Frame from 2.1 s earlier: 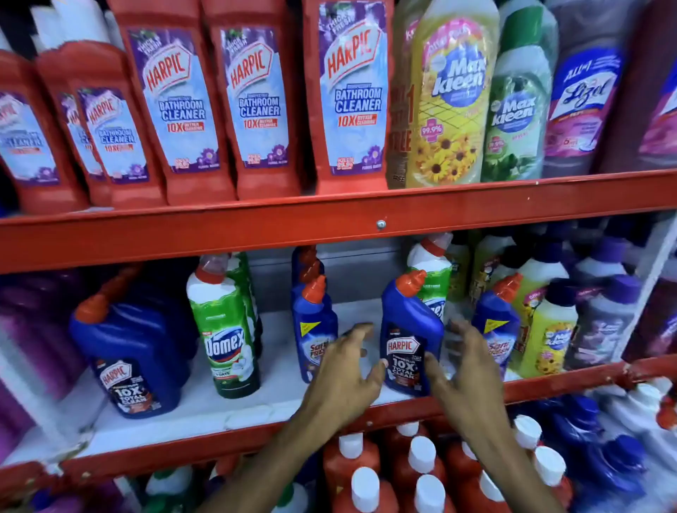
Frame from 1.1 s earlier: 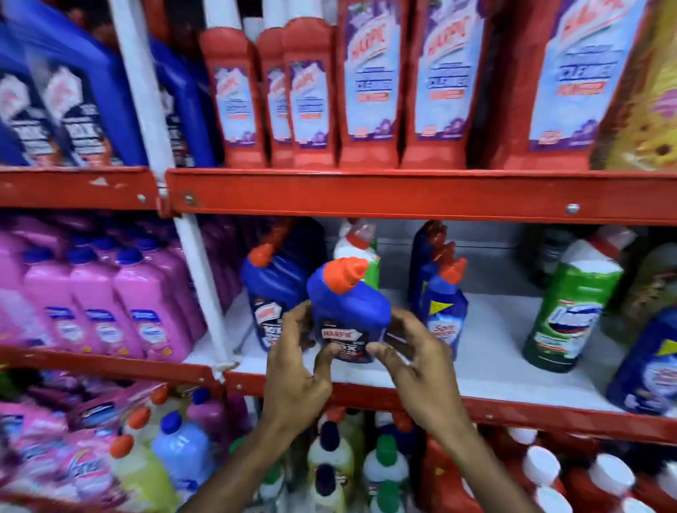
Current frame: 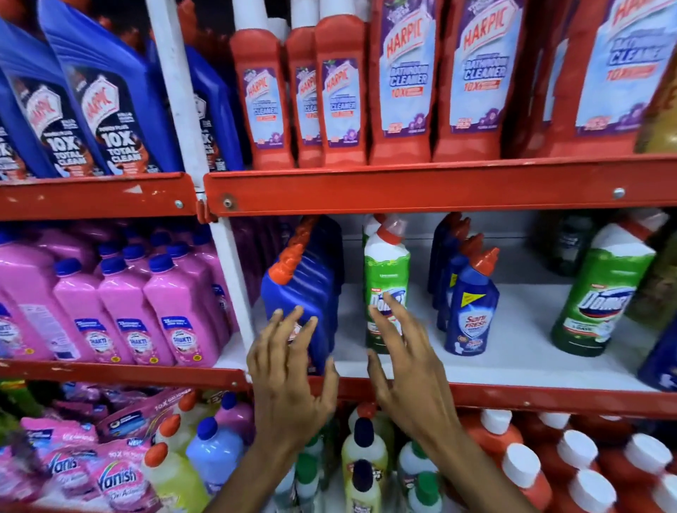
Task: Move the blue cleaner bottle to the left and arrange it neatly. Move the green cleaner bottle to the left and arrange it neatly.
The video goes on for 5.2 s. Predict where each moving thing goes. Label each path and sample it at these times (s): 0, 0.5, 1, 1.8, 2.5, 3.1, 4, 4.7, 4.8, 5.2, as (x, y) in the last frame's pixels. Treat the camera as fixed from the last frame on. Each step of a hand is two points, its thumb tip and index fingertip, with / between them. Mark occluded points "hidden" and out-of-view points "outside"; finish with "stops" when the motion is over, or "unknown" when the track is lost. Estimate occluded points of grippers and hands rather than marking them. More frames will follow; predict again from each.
green Domex cleaner bottle: (605, 288) (605, 288) (598, 285) (510, 303) (391, 304) stops
blue Sani Fresh cleaner bottle: (663, 360) (663, 360) (663, 360) (663, 360) (663, 360) (663, 360) outside (514, 322) (492, 324) (474, 329)
left hand: (327, 357)/(310, 318) (519, 354)/(530, 306) (571, 320)/(561, 284) (495, 342)/(472, 310) (388, 335)/(381, 302) (458, 354)/(456, 305) outside/(662, 327) (508, 344)/(496, 310) (484, 346)/(475, 316) (468, 346)/(457, 321)
right hand: (372, 352)/(374, 303) (566, 343)/(595, 293) (615, 337)/(614, 304) (537, 341)/(541, 313) (406, 344)/(406, 320) (484, 350)/(498, 299) outside (542, 348)/(541, 317) (521, 350)/(518, 321) (492, 353)/(496, 324)

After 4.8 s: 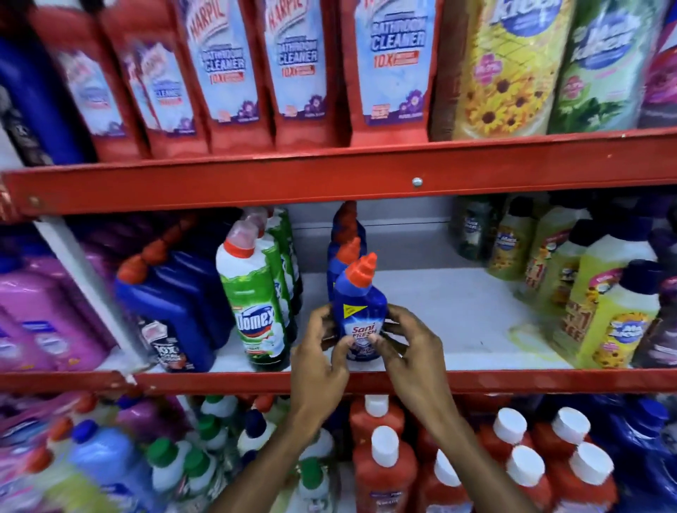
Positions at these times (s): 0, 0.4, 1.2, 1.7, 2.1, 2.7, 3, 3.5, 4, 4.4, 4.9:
blue Sani Fresh cleaner bottle: (360, 312) (345, 318) (350, 316) (345, 315) (345, 315) (351, 317) (361, 322) (352, 321) stops
left hand: (346, 334)/(337, 305) (334, 336)/(326, 311) (331, 313)/(348, 306) (321, 327)/(320, 303) (209, 353)/(232, 327) (329, 334)/(334, 315) (347, 355)/(346, 322) (340, 348)/(336, 316) (231, 352)/(228, 333) (222, 319)/(250, 309) (227, 316)/(267, 310)
right hand: (376, 337)/(376, 309) (357, 341)/(364, 312) (375, 312)/(353, 306) (389, 317)/(390, 291) (330, 338)/(339, 305) (362, 333)/(379, 304) (374, 339)/(390, 309) (366, 336)/(384, 306) (277, 352)/(284, 319) (279, 317)/(292, 306) (269, 314)/(281, 311)

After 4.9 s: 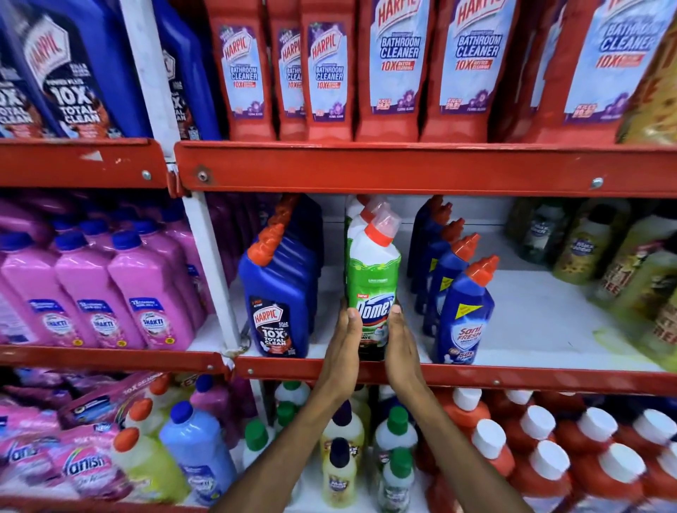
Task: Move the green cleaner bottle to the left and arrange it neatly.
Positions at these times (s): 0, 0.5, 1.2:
left hand: (360, 303)/(370, 300) (252, 335)/(252, 318) (269, 326)/(255, 304)
right hand: (391, 303)/(377, 302) (368, 335)/(354, 313) (295, 328)/(312, 298)

